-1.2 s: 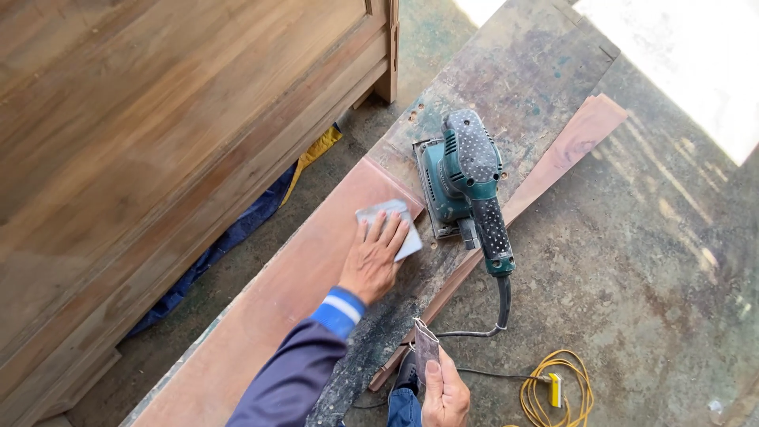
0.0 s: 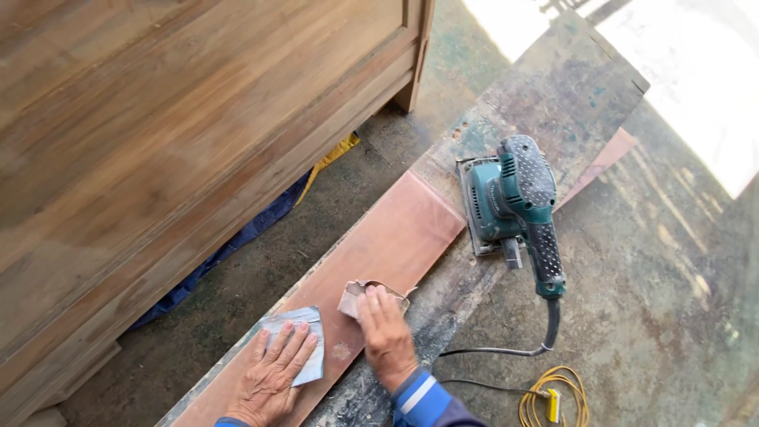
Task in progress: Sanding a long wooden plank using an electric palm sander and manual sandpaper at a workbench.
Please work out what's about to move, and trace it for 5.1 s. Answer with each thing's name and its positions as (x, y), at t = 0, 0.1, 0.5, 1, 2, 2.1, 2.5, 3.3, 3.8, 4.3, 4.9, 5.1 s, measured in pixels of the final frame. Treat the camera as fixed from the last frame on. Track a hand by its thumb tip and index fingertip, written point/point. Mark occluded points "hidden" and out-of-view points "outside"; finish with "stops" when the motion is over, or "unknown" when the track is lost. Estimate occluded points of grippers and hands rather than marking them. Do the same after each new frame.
teal electric palm sander: (517, 197) (517, 197) (517, 197) (517, 197) (517, 197) (517, 197) (517, 197) (525, 199) (496, 209) (450, 236) (455, 247) (427, 277)
pale blue sandpaper sheet: (293, 345) (291, 347) (296, 350) (297, 354) (299, 351) (298, 347) (345, 341) (344, 323) stops
folded brown sandpaper: (369, 301) (388, 258) (341, 283) (334, 256) (379, 300) (412, 264) (397, 278) (368, 304) stops
left hand: (306, 373)/(311, 336) (306, 374)/(312, 337) (310, 377)/(316, 339) (309, 383)/(316, 341) (299, 378)/(314, 340) (301, 375)/(314, 340) (348, 370)/(353, 333) (361, 350)/(354, 308) stops
right hand: (375, 299)/(373, 280) (391, 259)/(391, 248) (352, 281)/(345, 266) (395, 218)/(390, 196) (384, 314)/(376, 296) (404, 286)/(404, 266) (361, 362)/(348, 344) (526, 230)/(529, 230) (525, 247)/(532, 241) (482, 266)/(486, 242) (484, 282)/(485, 267) (461, 311)/(459, 287)

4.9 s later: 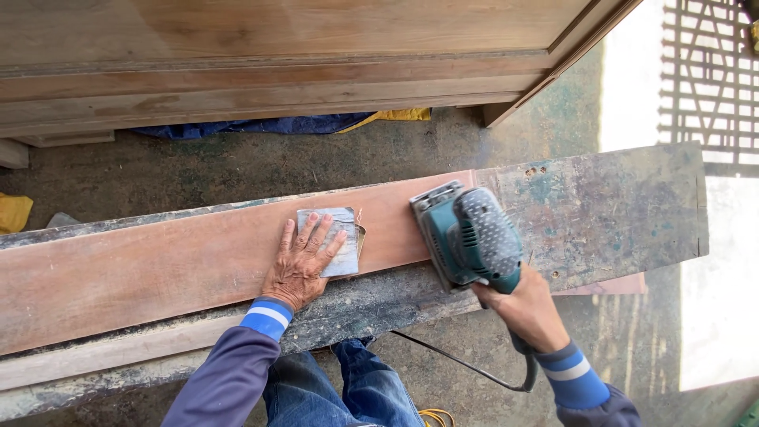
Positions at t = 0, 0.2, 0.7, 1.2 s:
teal electric palm sander: (473, 241) (433, 247) (477, 237) (470, 234)
right hand: (475, 286)/(484, 276) (441, 294)/(451, 275) (479, 282)/(490, 270) (477, 277)/(490, 265)

